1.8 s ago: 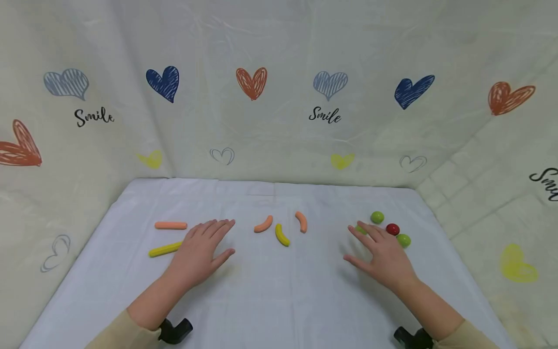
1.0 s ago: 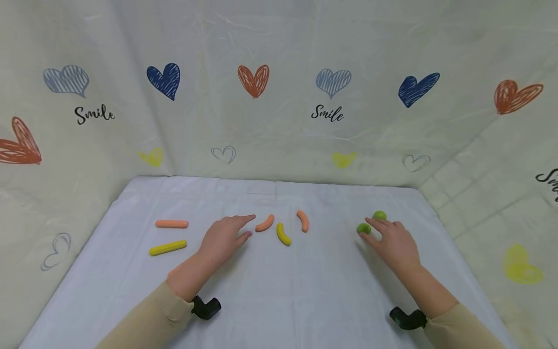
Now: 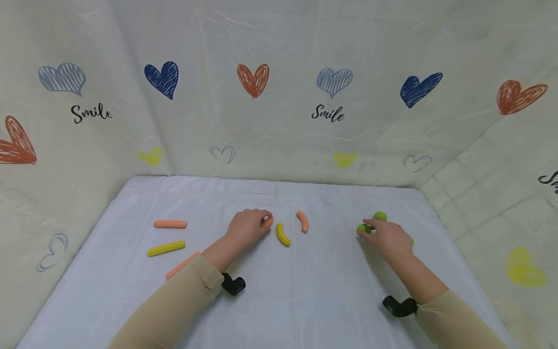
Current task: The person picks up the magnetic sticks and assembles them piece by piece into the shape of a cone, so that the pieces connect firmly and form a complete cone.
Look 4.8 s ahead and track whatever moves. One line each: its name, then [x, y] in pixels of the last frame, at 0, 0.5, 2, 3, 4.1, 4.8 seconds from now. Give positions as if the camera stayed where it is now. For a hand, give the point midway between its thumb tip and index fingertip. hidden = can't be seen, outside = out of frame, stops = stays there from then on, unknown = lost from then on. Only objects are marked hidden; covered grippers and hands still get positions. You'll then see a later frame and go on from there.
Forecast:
peach curved magnetic stick: [268, 223] [265, 224] [247, 268] [248, 264] [251, 255] [253, 255]
green magnetic ball: [364, 230] [363, 229] [327, 242] [307, 240] [271, 251] [268, 250]
left hand: [278, 221] [274, 223] [253, 267] [257, 258] [264, 254] [267, 253]
right hand: [369, 230] [369, 230] [333, 245] [313, 244] [277, 253] [274, 252]

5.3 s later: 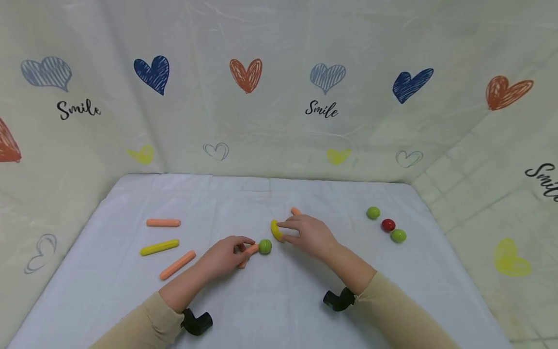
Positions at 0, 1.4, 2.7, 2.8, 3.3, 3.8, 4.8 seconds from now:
peach curved magnetic stick: [248, 253] [248, 252] [249, 252] [249, 252] [251, 258] [256, 264] [256, 267]
yellow curved magnetic stick: [276, 231] [277, 237] [283, 244] [282, 244] [279, 241] [277, 236] [281, 237]
left hand: [261, 250] [261, 249] [261, 248] [261, 248] [263, 251] [265, 256] [286, 235]
right hand: [287, 234] [286, 239] [290, 248] [289, 249] [287, 244] [284, 239] [333, 215]

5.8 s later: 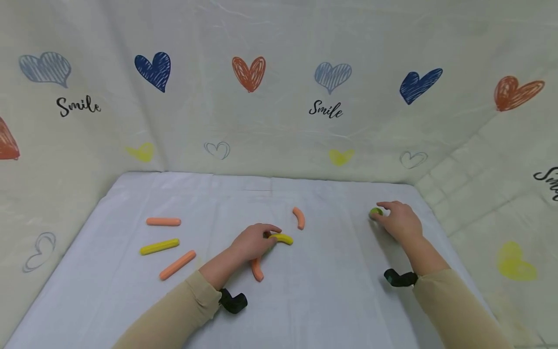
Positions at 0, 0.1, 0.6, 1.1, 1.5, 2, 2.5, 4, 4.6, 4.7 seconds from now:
peach curved magnetic stick: [256, 269] [256, 269] [256, 269] [256, 269] [256, 269] [256, 269] [256, 269] [266, 280] [282, 283] [282, 283]
yellow curved magnetic stick: [282, 238] [281, 238] [281, 236] [280, 235] [280, 235] [281, 235] [281, 235] [275, 239] [265, 244] [265, 244]
green magnetic ball: hidden [265, 247] [265, 247] [265, 247] [265, 247] [265, 247] [265, 247] [264, 256] [267, 268] [267, 268]
green magnetic ball: [375, 213] [375, 213] [374, 212] [361, 215] [335, 226] [308, 243] [297, 243] [291, 238] [277, 235] [277, 235]
left hand: [286, 237] [286, 237] [285, 235] [284, 235] [284, 234] [284, 235] [284, 234] [283, 239] [275, 246] [275, 246]
right hand: [383, 211] [382, 211] [379, 213] [367, 217] [341, 229] [315, 246] [306, 247] [298, 240] [286, 237] [285, 236]

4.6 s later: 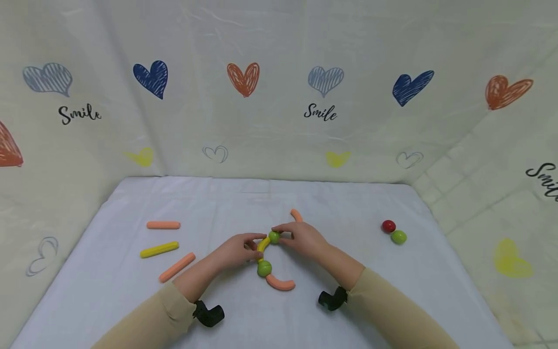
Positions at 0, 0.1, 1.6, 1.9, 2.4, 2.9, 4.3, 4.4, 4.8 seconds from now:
peach curved magnetic stick: [297, 215] [297, 215] [297, 218] [295, 216] [293, 222] [291, 231] stops
left hand: [272, 247] [272, 248] [272, 247] [272, 247] [273, 247] [273, 247] [285, 233] [287, 234] [288, 236]
right hand: [283, 238] [282, 238] [302, 216] [301, 216] [299, 224] [296, 233] [305, 237] stops

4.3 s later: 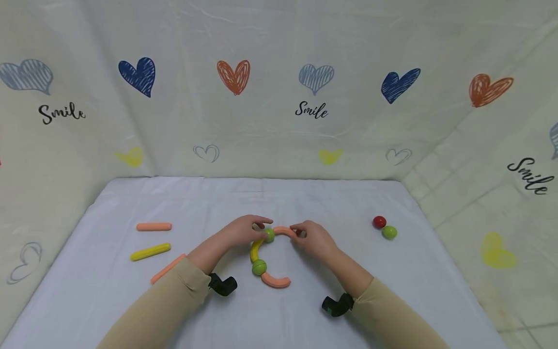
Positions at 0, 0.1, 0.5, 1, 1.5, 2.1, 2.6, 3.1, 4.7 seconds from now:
peach curved magnetic stick: [276, 282] [276, 282] [277, 282] [288, 281] [296, 276] stops
yellow curved magnetic stick: [255, 251] [255, 251] [255, 251] [255, 261] [259, 267] stops
peach curved magnetic stick: [285, 231] [285, 230] [285, 230] [274, 229] [268, 230] stops
green magnetic ball: [259, 268] [259, 267] [260, 269] [267, 275] [276, 277] stops
green magnetic ball: [269, 236] [269, 234] [268, 234] [260, 239] [257, 243] stops
green magnetic ball: [390, 232] [390, 232] [390, 232] [390, 232] [390, 232] [390, 232] [390, 232] [388, 231] [374, 229]
right hand: [298, 235] [297, 235] [296, 234] [286, 231] [279, 230] [299, 224] [353, 223] [396, 227] [377, 232]

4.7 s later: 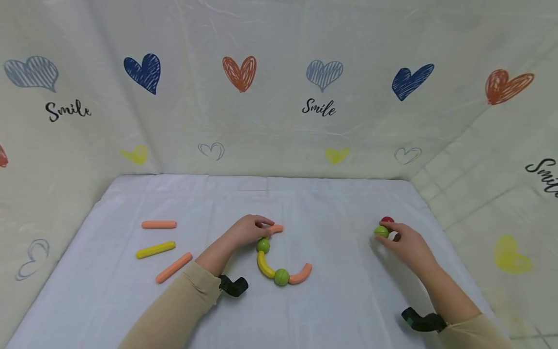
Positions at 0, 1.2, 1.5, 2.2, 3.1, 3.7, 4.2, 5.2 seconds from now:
green magnetic ball: [382, 231] [298, 231] [291, 232] [289, 230] [289, 231] [289, 230] [289, 232] [294, 242]
right hand: [386, 233] [304, 233] [298, 235] [296, 230] [307, 253] [308, 273] [306, 280] [305, 268]

